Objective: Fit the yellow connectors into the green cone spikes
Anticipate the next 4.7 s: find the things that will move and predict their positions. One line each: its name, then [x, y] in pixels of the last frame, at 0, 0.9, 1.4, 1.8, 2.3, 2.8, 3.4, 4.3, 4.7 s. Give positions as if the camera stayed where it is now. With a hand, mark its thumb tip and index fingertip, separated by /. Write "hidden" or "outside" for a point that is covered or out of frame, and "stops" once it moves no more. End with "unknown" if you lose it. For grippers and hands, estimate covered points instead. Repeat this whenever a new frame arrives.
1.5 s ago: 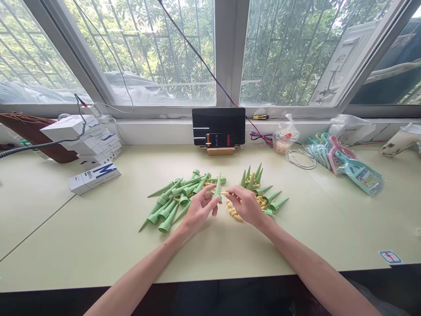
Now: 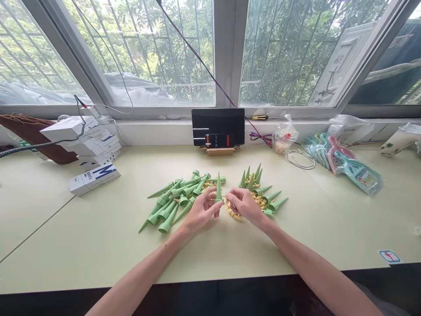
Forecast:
left hand: [223, 201]/[222, 191] [221, 197]/[223, 190] [220, 196]/[225, 191] [220, 195]/[224, 192] [220, 197]/[224, 196] [221, 200]/[226, 197] [223, 204]/[226, 201] [226, 206]/[226, 198] [221, 198]/[224, 196]
right hand: [226, 194]/[231, 204] [224, 198]/[221, 194] [225, 197]/[222, 194] [225, 198]/[221, 193] [225, 200]/[222, 198] [225, 200]/[225, 203] [227, 196]/[235, 207] [227, 193]/[234, 206] [226, 193]/[225, 197]

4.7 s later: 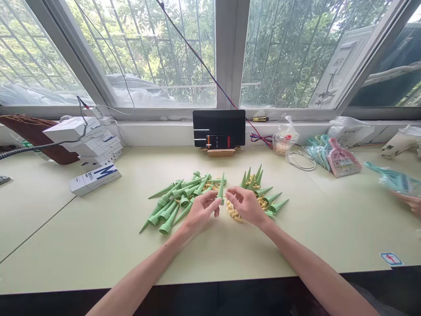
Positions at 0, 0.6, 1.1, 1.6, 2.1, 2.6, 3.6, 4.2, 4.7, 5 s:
right hand: [227, 194]/[226, 198] [227, 197]/[227, 205] [227, 196]/[234, 208] [227, 196]/[232, 208] [227, 194]/[231, 203] [227, 199]/[224, 201] [226, 200]/[230, 207] [228, 198]/[232, 206] stops

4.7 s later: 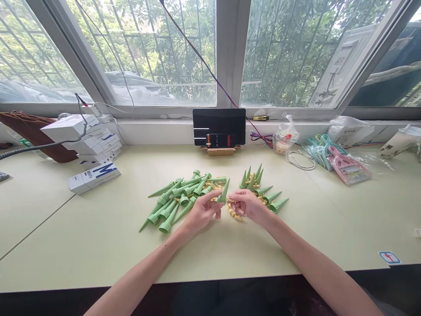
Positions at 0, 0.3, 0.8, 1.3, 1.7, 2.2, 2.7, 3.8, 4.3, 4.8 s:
left hand: [224, 205]/[227, 192] [225, 203]/[226, 193] [222, 198]/[224, 193] [221, 196]/[223, 194] [221, 199]/[224, 194] [222, 201]/[225, 193] [222, 202]/[223, 190] [223, 198]/[225, 195] [221, 195]/[222, 195] [222, 198]/[225, 197]
right hand: [229, 197]/[233, 205] [227, 194]/[234, 204] [227, 195]/[228, 199] [227, 196]/[224, 200] [227, 196]/[227, 203] [227, 197]/[228, 205] [226, 196]/[230, 205] [227, 192]/[229, 201] [226, 199]/[226, 203] [227, 200]/[229, 208]

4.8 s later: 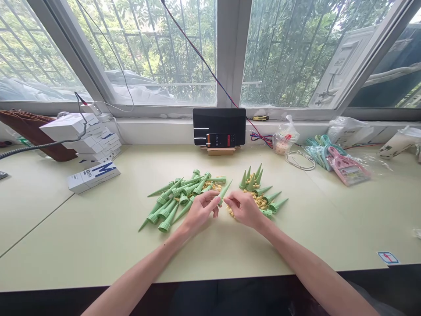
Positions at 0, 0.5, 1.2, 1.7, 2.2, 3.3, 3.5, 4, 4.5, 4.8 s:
right hand: [226, 200]/[228, 208] [226, 196]/[231, 205] [228, 195]/[231, 203] [227, 191]/[229, 197] [226, 196]/[225, 200] [227, 194]/[230, 204] [227, 194]/[231, 203] [227, 192]/[228, 199] [226, 198]/[228, 206] [226, 196]/[232, 208]

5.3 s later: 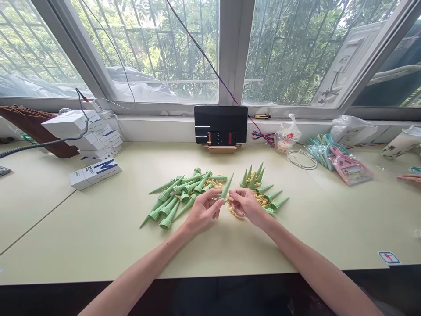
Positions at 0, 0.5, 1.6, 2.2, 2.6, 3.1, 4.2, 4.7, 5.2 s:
left hand: [225, 200]/[225, 195] [225, 200]/[225, 192] [226, 200]/[231, 196] [226, 201]/[230, 207] [228, 203]/[229, 201] [228, 205]/[230, 203] [227, 204]/[231, 201] [228, 204]/[237, 201] [228, 203]/[232, 198]
right hand: [229, 191]/[234, 203] [229, 191]/[233, 202] [227, 198]/[235, 204] stops

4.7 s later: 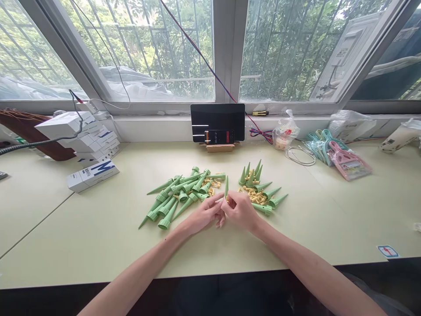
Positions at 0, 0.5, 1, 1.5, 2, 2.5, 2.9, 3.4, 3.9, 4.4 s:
green cone spike: [226, 189] [225, 189] [221, 190] [218, 191] [216, 193] [216, 192] [217, 195] [218, 203] [214, 206] [218, 211]
yellow connector: hidden hidden hidden hidden hidden hidden hidden [232, 191] [229, 190] [224, 193]
left hand: [226, 203]/[235, 199] [226, 202]/[230, 197] [226, 201]/[226, 194] [223, 201]/[220, 186] [220, 199]/[212, 180] [221, 199]/[213, 179] [222, 202]/[218, 182] [225, 206]/[226, 197] [225, 200]/[226, 203] [221, 196]/[223, 195]
right hand: [225, 201]/[234, 208] [225, 199]/[235, 207] [224, 194]/[230, 204] [236, 180]/[237, 187] [231, 192]/[229, 192] [231, 201]/[228, 205] [231, 200]/[231, 205] [235, 191]/[232, 194] [234, 190]/[232, 193] [231, 193]/[228, 194]

